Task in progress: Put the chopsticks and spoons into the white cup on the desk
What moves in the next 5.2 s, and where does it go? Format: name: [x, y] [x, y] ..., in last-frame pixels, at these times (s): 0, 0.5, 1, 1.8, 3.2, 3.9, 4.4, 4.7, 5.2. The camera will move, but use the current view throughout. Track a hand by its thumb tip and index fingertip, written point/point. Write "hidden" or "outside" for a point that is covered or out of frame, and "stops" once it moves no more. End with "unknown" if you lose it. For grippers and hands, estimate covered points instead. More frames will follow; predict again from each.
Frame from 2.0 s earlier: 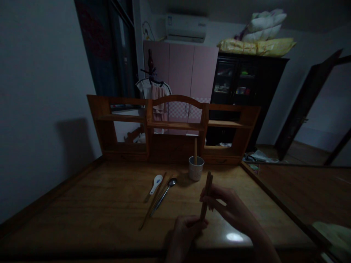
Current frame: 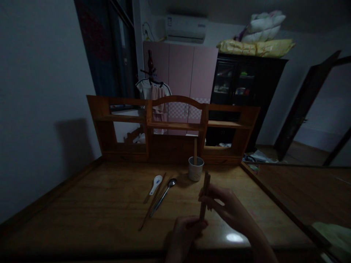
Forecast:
light wooden chopstick pair: [204, 198] [204, 198] [204, 198] [201, 149] hidden [200, 153] stops
left hand: [208, 222]/[207, 224] [207, 222]/[208, 224] [208, 223]/[207, 223] [203, 222]/[201, 212] [208, 222]/[206, 218] [205, 217]/[206, 221] [160, 207]/[162, 208] [142, 220]/[137, 220] [137, 222]/[137, 222]
right hand: [204, 198]/[202, 200] [204, 198]/[202, 199] [204, 197]/[206, 201] [203, 139]/[205, 141] unknown

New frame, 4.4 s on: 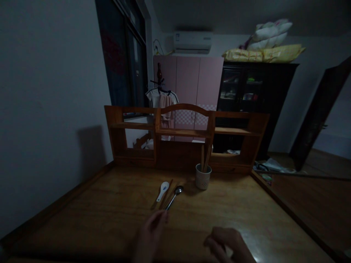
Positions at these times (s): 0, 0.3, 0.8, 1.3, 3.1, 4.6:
darker wooden chopstick pair: [163, 200] [163, 200] [163, 204] [161, 204] [232, 212] [210, 209]
left hand: [168, 215]/[169, 216] [150, 227]/[144, 226] [145, 229]/[145, 229] [144, 224]/[146, 218] [218, 240]/[220, 248] [207, 230]/[211, 233]

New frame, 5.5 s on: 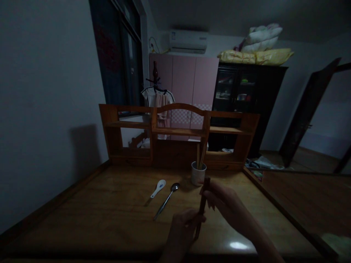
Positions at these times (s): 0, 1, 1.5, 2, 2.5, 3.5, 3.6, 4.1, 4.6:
left hand: [202, 216]/[207, 219] [203, 218]/[206, 216] [203, 218]/[206, 214] [204, 221]/[205, 216] [204, 221]/[206, 216] [211, 216]/[214, 211] [211, 216]/[214, 210] [211, 217]/[213, 214] [209, 225]/[210, 217]
right hand: [207, 195]/[200, 187] [204, 192]/[202, 194] [200, 195]/[196, 194] [200, 196]/[200, 199] [200, 196]/[199, 198] [210, 192]/[211, 195] [210, 192]/[210, 194] [207, 196]/[206, 197] [205, 194]/[206, 197]

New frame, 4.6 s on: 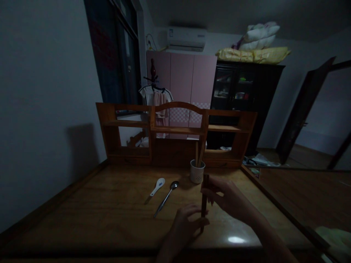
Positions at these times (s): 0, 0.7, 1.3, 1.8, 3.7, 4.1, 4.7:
darker wooden chopstick pair: [204, 203] [215, 144] [205, 155] stops
long metal spoon: [167, 197] [167, 197] [167, 197] [167, 197] [167, 197] [173, 185] [172, 185]
left hand: [208, 221]/[209, 213] [191, 222]/[193, 224] [191, 220]/[193, 222] [190, 219]/[193, 222] [168, 192]/[173, 190] [168, 185]/[170, 188] [169, 184]/[170, 188]
right hand: [204, 191]/[206, 194] [224, 132]/[222, 134] [208, 145]/[210, 148] [206, 147]/[208, 151] unknown

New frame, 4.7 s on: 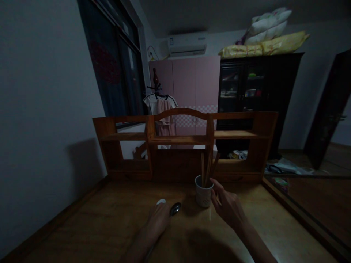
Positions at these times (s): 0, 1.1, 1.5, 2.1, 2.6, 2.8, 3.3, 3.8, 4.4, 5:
long metal spoon: [170, 215] [197, 211] [199, 230] [194, 231] [194, 228] stops
left hand: [168, 211]/[169, 215] [199, 202]/[200, 203] [204, 212]/[208, 208] [197, 208]/[201, 211] [197, 207]/[201, 212] [198, 209]/[201, 213] [200, 210]/[202, 215] [198, 210]/[202, 214] [196, 206]/[203, 211] [198, 207]/[202, 211]
right hand: [214, 193]/[211, 180] [204, 200]/[203, 182] [204, 201]/[204, 184] [206, 202]/[203, 192] [204, 199]/[203, 192] [203, 200]/[203, 193] [207, 198]/[204, 194] [212, 195]/[209, 194] [209, 196]/[207, 193] [207, 198]/[204, 194]

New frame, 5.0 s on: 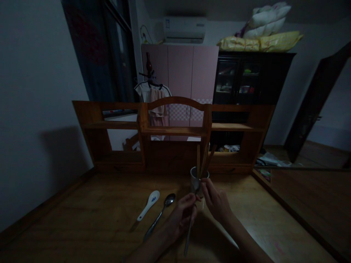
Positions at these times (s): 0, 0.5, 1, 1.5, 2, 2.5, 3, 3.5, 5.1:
long metal spoon: [191, 218] [193, 216] [192, 215] [208, 177] [194, 163] [193, 172] [192, 174] hidden [192, 172]
left hand: [195, 197]/[199, 201] [198, 202]/[201, 207] [196, 199]/[202, 207] [191, 193]/[198, 209] [180, 187]/[186, 200] stops
right hand: [204, 188]/[200, 184] [206, 189]/[201, 183] [203, 189]/[200, 182] [227, 154]/[224, 156] [199, 145]/[195, 146] [195, 156]/[191, 157] [193, 159]/[188, 161] [194, 161]/[184, 156] [199, 189]/[194, 186]

